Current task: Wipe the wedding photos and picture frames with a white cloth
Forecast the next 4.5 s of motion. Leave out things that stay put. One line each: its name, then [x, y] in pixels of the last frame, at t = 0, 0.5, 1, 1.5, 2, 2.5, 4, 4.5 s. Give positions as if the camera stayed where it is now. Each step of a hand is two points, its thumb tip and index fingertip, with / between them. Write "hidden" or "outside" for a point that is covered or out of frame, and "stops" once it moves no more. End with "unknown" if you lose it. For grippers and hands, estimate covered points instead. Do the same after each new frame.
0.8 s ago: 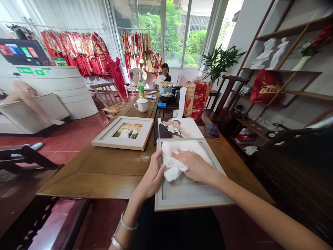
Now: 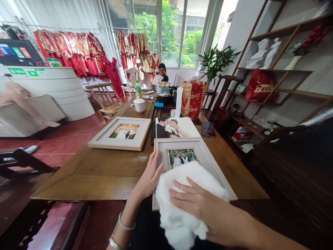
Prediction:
white cloth: [186, 200] [201, 144] [216, 187] [198, 144] [206, 191] [191, 142] [187, 150] [187, 151]
left hand: [161, 164]/[160, 149] [161, 171]/[166, 153] [162, 166]/[166, 153] unknown
right hand: [197, 226]/[168, 202] [209, 157]/[192, 146] [228, 195]/[207, 184] [205, 155]/[192, 142] [216, 201]/[197, 189] [197, 154]/[185, 142] [194, 159]/[179, 150] [195, 161]/[177, 151]

